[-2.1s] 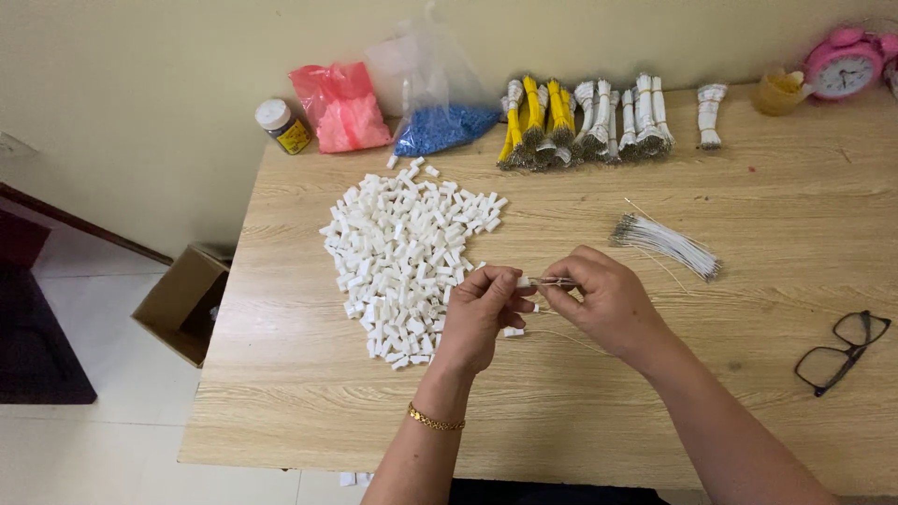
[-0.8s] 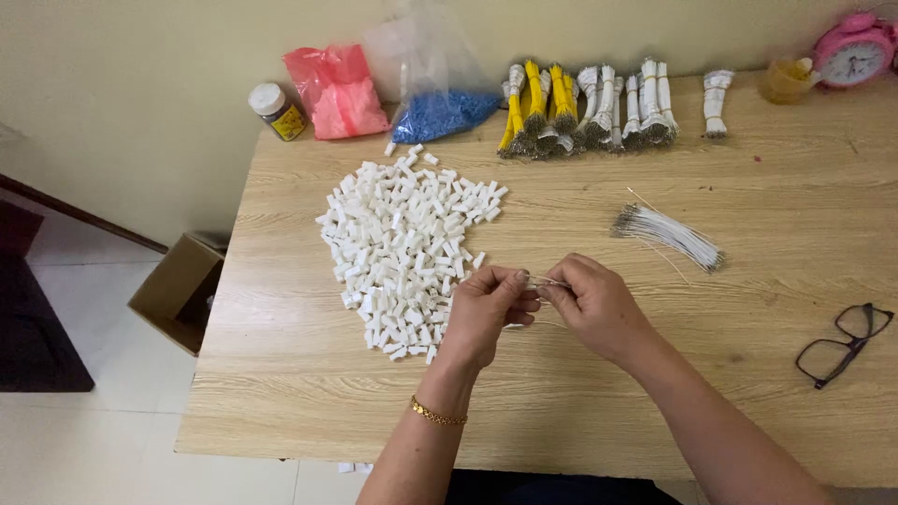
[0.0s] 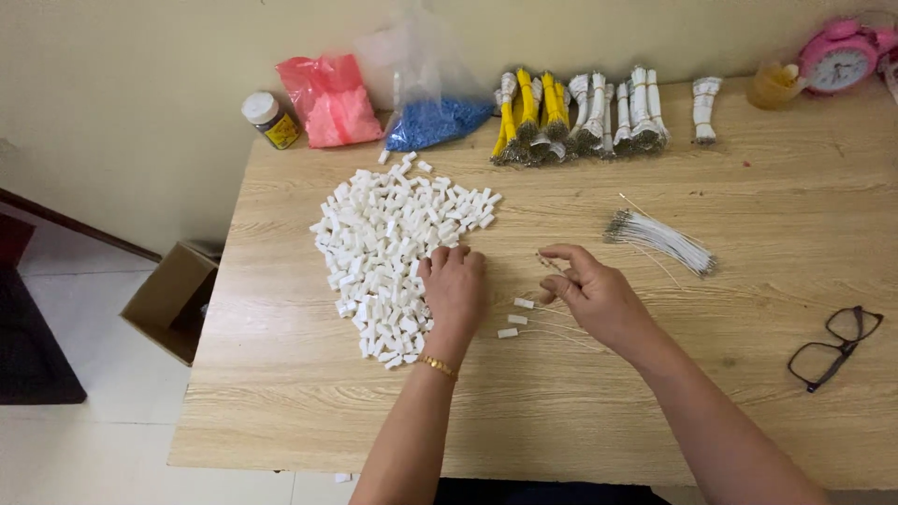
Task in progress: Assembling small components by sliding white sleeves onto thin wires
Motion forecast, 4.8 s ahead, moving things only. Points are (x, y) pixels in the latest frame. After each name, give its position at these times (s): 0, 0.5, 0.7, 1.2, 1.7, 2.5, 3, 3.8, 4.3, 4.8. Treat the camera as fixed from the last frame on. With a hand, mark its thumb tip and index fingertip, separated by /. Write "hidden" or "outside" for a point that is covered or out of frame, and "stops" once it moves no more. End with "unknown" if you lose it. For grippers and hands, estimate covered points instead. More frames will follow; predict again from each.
small bunch of thin white wires: (558, 271) (551, 282) (552, 278) (556, 275) (558, 279) (553, 285) (551, 288) (550, 282) (555, 274) (561, 274)
left hand: (478, 267)/(478, 263) (515, 274)/(520, 270) (519, 278)/(527, 278) (519, 286)/(515, 256) (528, 293)/(519, 260) (523, 292)/(524, 264) (527, 300)/(526, 270) (469, 263)/(468, 252) (463, 253)/(460, 253) (513, 274)/(517, 265)
right hand: (548, 279)/(540, 257) (540, 287)/(533, 280) (539, 287)/(530, 277) (552, 283)/(545, 278) (548, 282)/(547, 280) (538, 289)/(541, 289) (537, 295)/(537, 293) (551, 291)/(546, 287) (553, 273)/(548, 278) (551, 280)/(549, 277)

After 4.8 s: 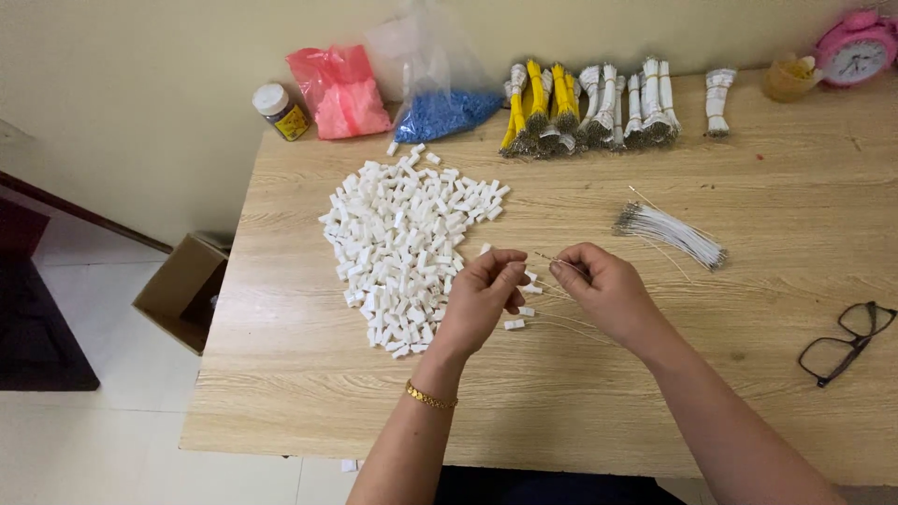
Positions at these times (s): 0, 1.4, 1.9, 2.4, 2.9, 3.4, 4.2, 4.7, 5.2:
white plastic sleeve: hidden (508, 267) (513, 268) (523, 278) (531, 280) (533, 291) (520, 298) stops
small bunch of thin white wires: (567, 265) (567, 273) (564, 269) (559, 273) (557, 280) (554, 288) (563, 251) (557, 271) (561, 271)
left hand: (519, 264)/(523, 256) (501, 266)/(509, 250) (515, 271)/(516, 248) (526, 281)/(526, 265) (527, 283)/(526, 274) (534, 293)/(530, 285) (495, 235)/(496, 220) (502, 256)/(502, 255) (502, 255)/(506, 262)
right hand: (557, 270)/(555, 267) (552, 279)/(545, 273) (550, 275)/(551, 272) (556, 279)/(553, 276) (546, 284)/(546, 285) (544, 293)/(544, 292) (559, 254)/(547, 244) (540, 275)/(536, 266) (542, 274)/(538, 270)

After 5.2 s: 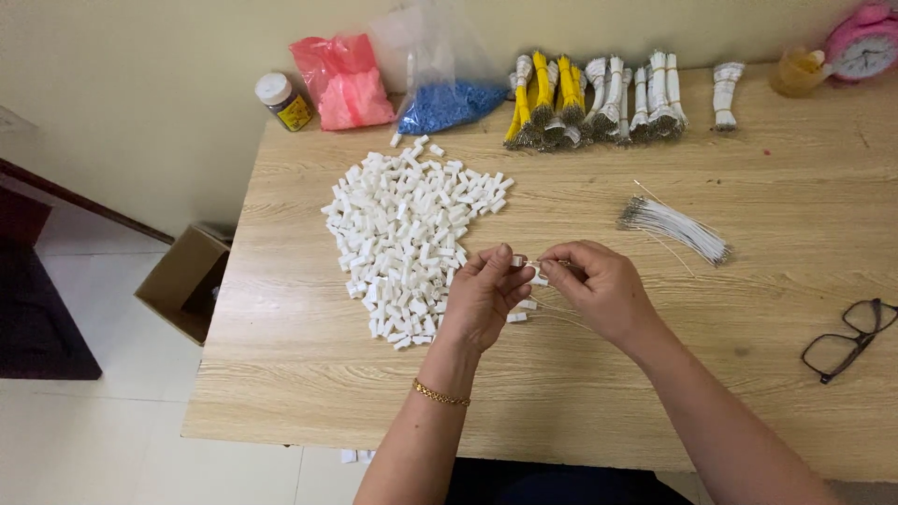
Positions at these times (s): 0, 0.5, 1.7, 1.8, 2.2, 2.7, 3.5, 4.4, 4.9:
small bunch of thin white wires: (564, 264) (559, 272) (550, 267) (556, 261) (555, 266) (548, 271) (561, 278) hidden hidden
left hand: (505, 247)/(509, 255) (516, 254)/(515, 261) (471, 271)/(473, 264) (474, 266)/(475, 263) (484, 272)/(479, 264) (512, 271)/(512, 259) (514, 275)/(516, 263) (519, 278)/(521, 270) (483, 257)/(479, 243)

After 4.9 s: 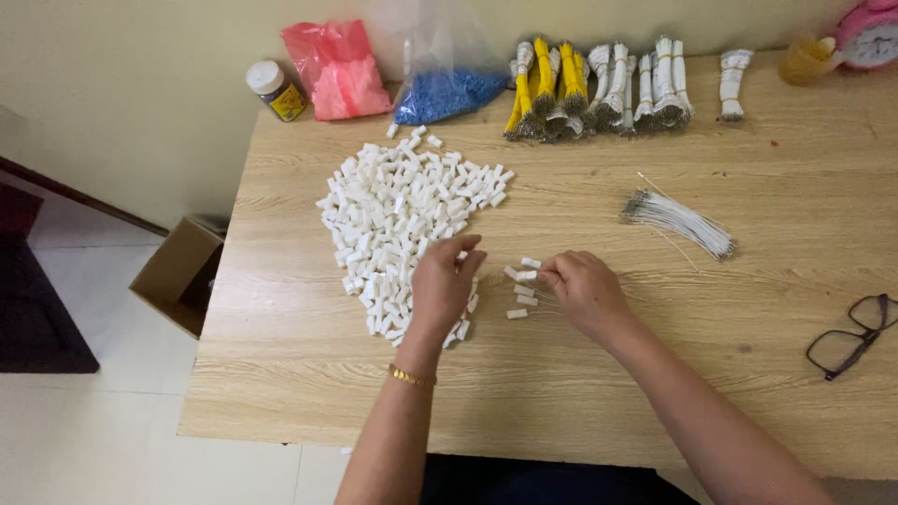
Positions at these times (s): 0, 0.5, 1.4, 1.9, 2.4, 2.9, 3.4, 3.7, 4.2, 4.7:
small bunch of thin white wires: hidden hidden (686, 182) (735, 143) (699, 165) (569, 240) (565, 253) (558, 262) stops
left hand: (484, 253)/(479, 239) (465, 257)/(467, 260) (470, 261)/(476, 250) (492, 235)/(499, 221) (520, 245)/(522, 233) (526, 250)/(532, 250) (510, 253)/(517, 243) (492, 244)/(496, 236) (500, 251)/(500, 238) (508, 255)/(507, 244)
right hand: (543, 273)/(545, 275) (632, 219)/(634, 210) (686, 189)/(683, 184) (731, 147)/(724, 148) (689, 164)/(688, 174) (561, 247)/(556, 248) (542, 255)/(543, 253) (537, 271)/(538, 264) stops

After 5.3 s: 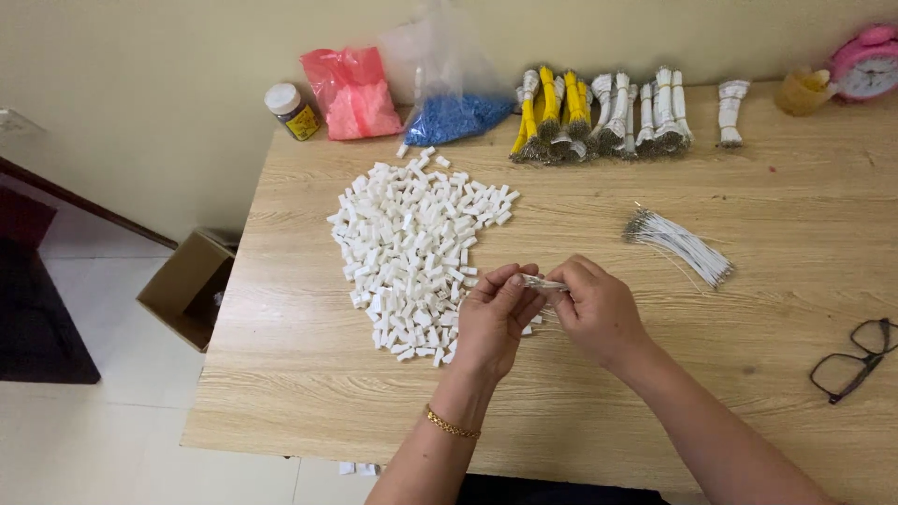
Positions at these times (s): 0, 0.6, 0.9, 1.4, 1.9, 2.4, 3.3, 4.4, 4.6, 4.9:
white plastic sleeve: hidden hidden hidden hidden hidden hidden (529, 263) (530, 270) (534, 275) (536, 280)
small bunch of thin white wires: (551, 285) (561, 277) (555, 264) (553, 265) (550, 271) (561, 262) (582, 269) (584, 269) (578, 274) (576, 273)
left hand: (517, 279)/(516, 268) (486, 285)/(479, 275) (470, 274)/(473, 278) (482, 274)/(485, 263) (549, 278)/(542, 269) (542, 274)/(540, 271) (518, 262)/(510, 244) (527, 280)/(525, 255) (529, 281)/(529, 263) (531, 289)/(529, 269)
right hand: (545, 289)/(551, 288) (557, 286)/(558, 275) (558, 273)/(553, 269) (557, 269)/(548, 275) (553, 275)/(548, 287) (562, 266)/(559, 286) (558, 278)/(565, 276) (563, 276)/(559, 273) (561, 279)/(561, 283) (564, 283)/(563, 281)

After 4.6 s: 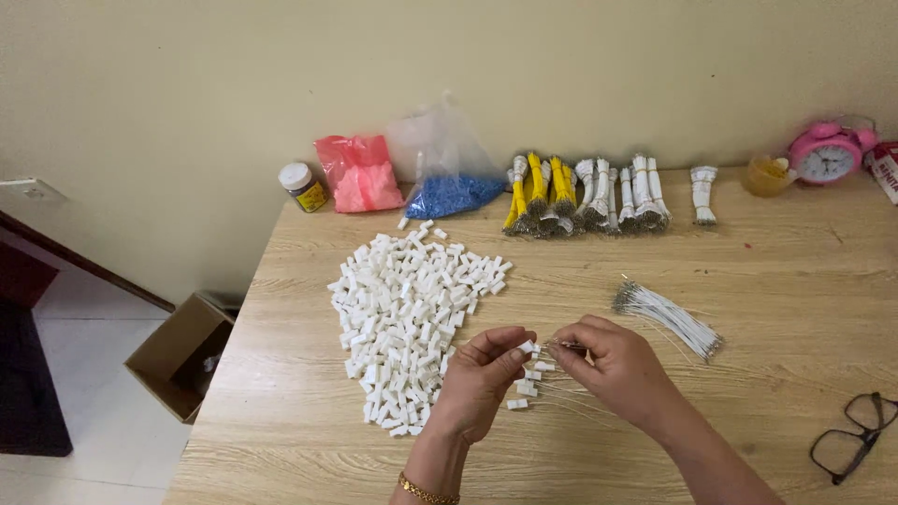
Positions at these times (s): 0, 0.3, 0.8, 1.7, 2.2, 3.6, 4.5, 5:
small bunch of thin white wires: (570, 346) (568, 346) (567, 338) (547, 347) (569, 319) (562, 351) stops
left hand: (523, 353)/(523, 335) (525, 360)/(523, 341) (521, 355)/(524, 345) (472, 351)/(470, 337) (496, 360)/(486, 346) (505, 337)/(520, 339) stops
right hand: (554, 351)/(554, 355) (557, 355)/(556, 353) (555, 350)/(553, 353) (554, 354)/(552, 353) (571, 332)/(565, 314) (543, 355)/(540, 350) stops

